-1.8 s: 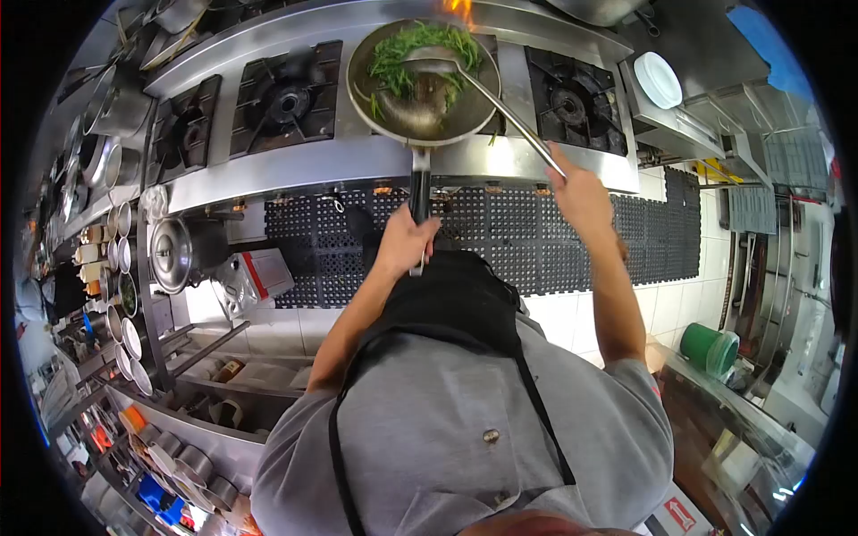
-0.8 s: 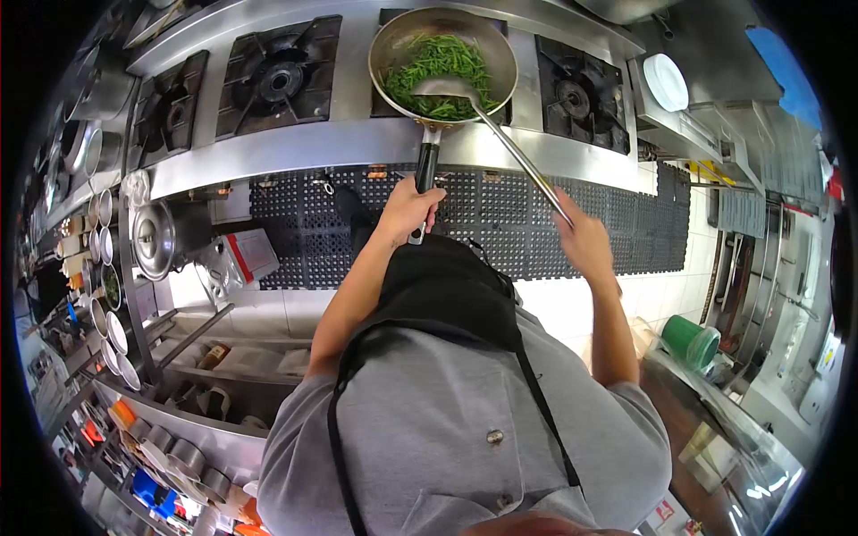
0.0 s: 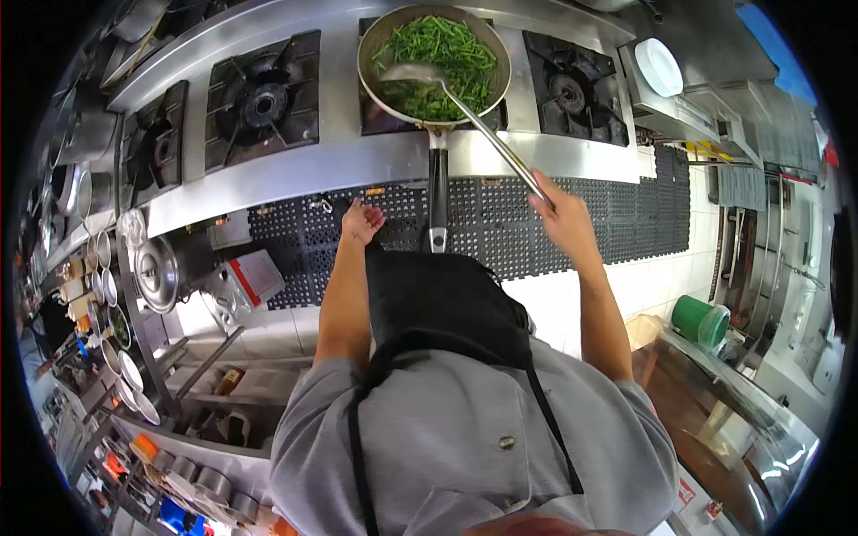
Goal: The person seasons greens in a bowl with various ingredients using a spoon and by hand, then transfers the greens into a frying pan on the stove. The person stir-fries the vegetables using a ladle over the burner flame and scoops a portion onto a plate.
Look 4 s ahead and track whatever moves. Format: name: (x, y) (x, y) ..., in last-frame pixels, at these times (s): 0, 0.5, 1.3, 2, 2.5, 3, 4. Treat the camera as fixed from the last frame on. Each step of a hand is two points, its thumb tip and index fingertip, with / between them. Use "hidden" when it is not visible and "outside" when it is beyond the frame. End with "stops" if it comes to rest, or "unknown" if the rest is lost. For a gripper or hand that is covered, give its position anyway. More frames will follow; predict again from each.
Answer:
frying pan with black handle: (434, 67) (434, 67) (424, 88) (350, 135) (254, 178) (191, 252) (199, 363)
long metal ladle with wooden handle: (491, 135) (558, 127) (534, 122) (474, 211) (354, 228) (238, 243) (208, 323)
stir-fried greens: (437, 64) (438, 68) (438, 48) (342, 136) (253, 189) (193, 259) (196, 357)
left hand: (355, 195)/(372, 204) (352, 205)/(356, 200) (456, 244)/(449, 260) (385, 285)/(379, 298) (315, 306)/(317, 320) (280, 340)/(284, 349) (287, 376)/(293, 381)
right hand: (534, 197)/(536, 169) (576, 212)/(586, 188) (581, 191)/(580, 159) (544, 268)/(540, 229) (429, 265)/(412, 232) (308, 279)/(286, 246) (234, 275)/(208, 286)

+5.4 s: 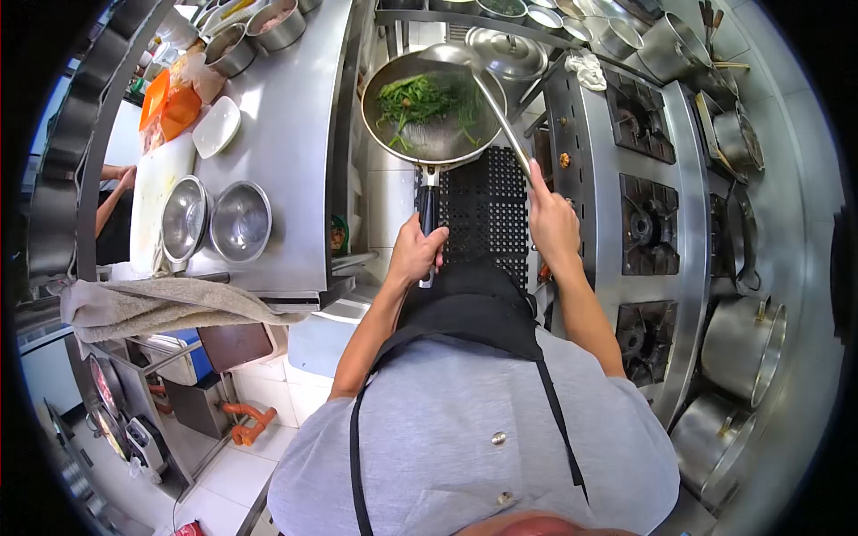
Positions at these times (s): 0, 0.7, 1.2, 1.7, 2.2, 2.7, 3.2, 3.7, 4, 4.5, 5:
frying pan with black handle: (434, 109) (392, 110) (384, 42) (367, 48) (324, 53) (286, 71) (230, 109) (222, 171) (213, 176) (210, 171) (204, 173)
long metal ladle with wooden handle: (505, 127) (489, 182) (491, 64) (464, 29) (432, 36) (385, 53) outside (251, 60) (258, 77) (257, 78) (251, 78)
stir-fried greens: (422, 103) (396, 131) (389, 35) (355, 30) (323, 44) (284, 76) (246, 123) (242, 176) (234, 181) (229, 179) (222, 183)
small portion of cooked greens: hidden hidden hidden hidden hidden hidden (158, 38) (189, 88) (193, 104) stops
left hand: (447, 228)/(440, 230) (423, 226)/(415, 231) (444, 141)/(436, 149) (435, 135)/(427, 142) (392, 137)/(383, 146) (362, 148)/(355, 156) (331, 164)/(323, 173) (350, 189)/(340, 202) (337, 188)/(332, 203) (328, 192)/(325, 206) (317, 195)/(317, 208)
right hand: (531, 192)/(532, 162) (522, 195)/(503, 190) (534, 81)/(512, 75) (533, 49)/(507, 46) (492, 36)/(465, 46) (433, 38)/(407, 56) outside/(281, 1) (265, 48)/(266, 61) (280, 70)/(271, 71) (290, 76)/(275, 70) (294, 73)/(276, 65)

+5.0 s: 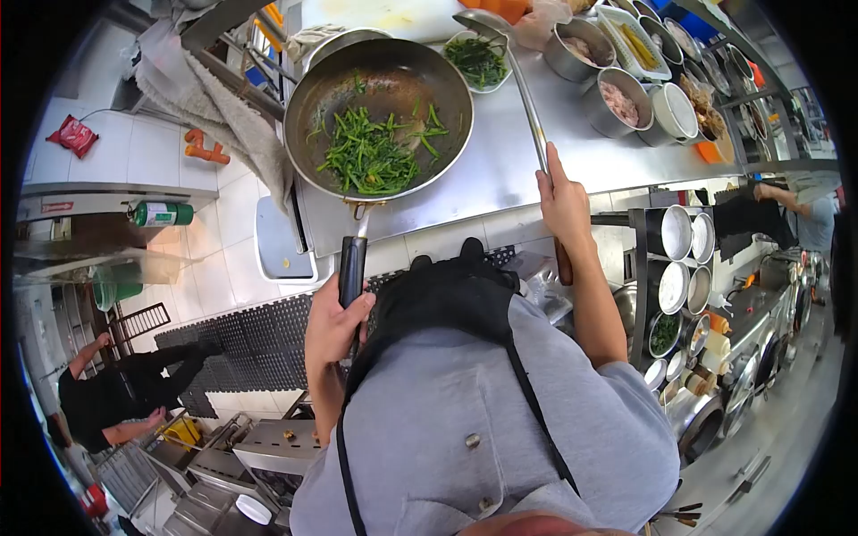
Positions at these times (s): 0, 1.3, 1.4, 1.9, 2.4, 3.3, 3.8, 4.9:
frying pan with black handle: (379, 119) (411, 102) (413, 104) (419, 109) (413, 106) (364, 125) (388, 126) (251, 365)
long metal ladle with wooden handle: (531, 117) (516, 199) (519, 200) (515, 223) (579, 129) (546, 116) (566, 112) (294, 411)
stir-fried greens: (371, 151) (407, 132) (412, 134) (427, 114) (420, 113) (372, 125) (394, 126) (255, 357)
left hand: (372, 293)/(364, 289) (392, 264)/(386, 256) (395, 265)/(387, 255) (395, 271)/(386, 263) (397, 272)/(388, 265) (380, 299)/(369, 292) (414, 299)/(404, 293) (324, 408)/(325, 407)
right hand: (540, 175)/(551, 146) (554, 270)/(554, 226) (553, 273)/(552, 230) (558, 261)/(536, 244) (620, 186)/(587, 158) (556, 164)/(559, 136) (585, 162)/(577, 138) (334, 430)/(303, 410)

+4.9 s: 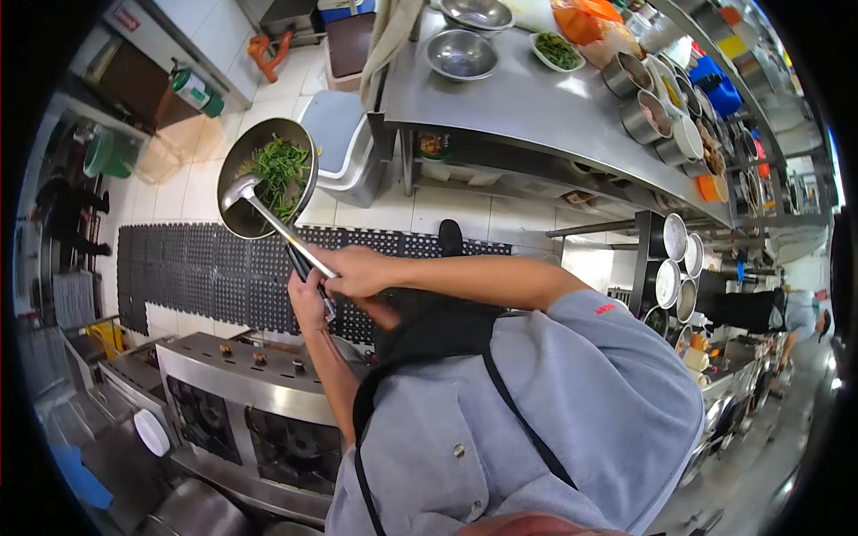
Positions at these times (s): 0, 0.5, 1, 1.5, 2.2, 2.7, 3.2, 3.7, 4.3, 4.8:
frying pan with black handle: (268, 178) (270, 237) (303, 233) (303, 225) (308, 228) (294, 236) (306, 234) (293, 240) (281, 231) (277, 235)
long metal ladle with wooden handle: (292, 240) (308, 269) (334, 254) (328, 256) (326, 257) (305, 267) (326, 263) (317, 268) (306, 257) (320, 260)
stir-fried greens: (277, 172) (274, 229) (305, 228) (304, 219) (306, 219) (287, 229) (300, 226) (293, 234) (284, 224) (282, 229)
white plate: hidden hidden hidden hidden hidden hidden hidden hidden (554, 139) (544, 96)
left hand: (318, 268)/(319, 270) (331, 291)/(330, 292) (354, 280)/(352, 280) (341, 271)/(343, 274) (336, 271)/(342, 278) (340, 292)/(332, 291) (343, 276)/(350, 276) (329, 281)/(333, 286) (318, 272)/(320, 274) (343, 277)/(340, 279)
right hand: (329, 284)/(302, 245) (364, 301)/(342, 271) (367, 275)/(363, 259) (403, 208)/(393, 198) (469, 75)/(475, 68) (467, 59)/(472, 53) (459, 52)/(465, 45) (472, 68)/(479, 58) (538, 183)/(544, 178) (557, 126)/(551, 111)

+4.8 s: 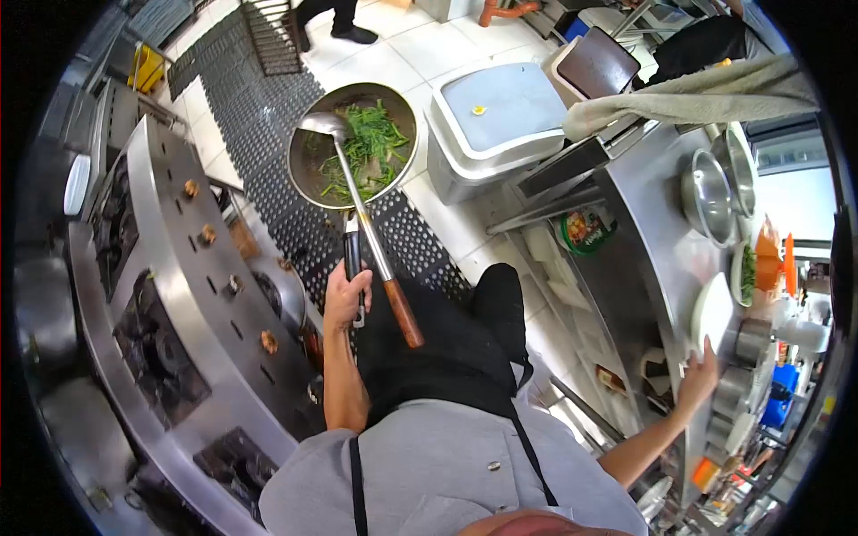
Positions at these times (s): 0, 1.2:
frying pan with black handle: (353, 145) (280, 198)
long metal ladle with wooden handle: (366, 224) (452, 289)
stir-fried greens: (365, 145) (289, 193)
white plate: (712, 315) (732, 393)
left hand: (370, 270)/(365, 267) (325, 393)/(315, 376)
right hand: (697, 354)/(707, 338) (576, 363)/(542, 318)

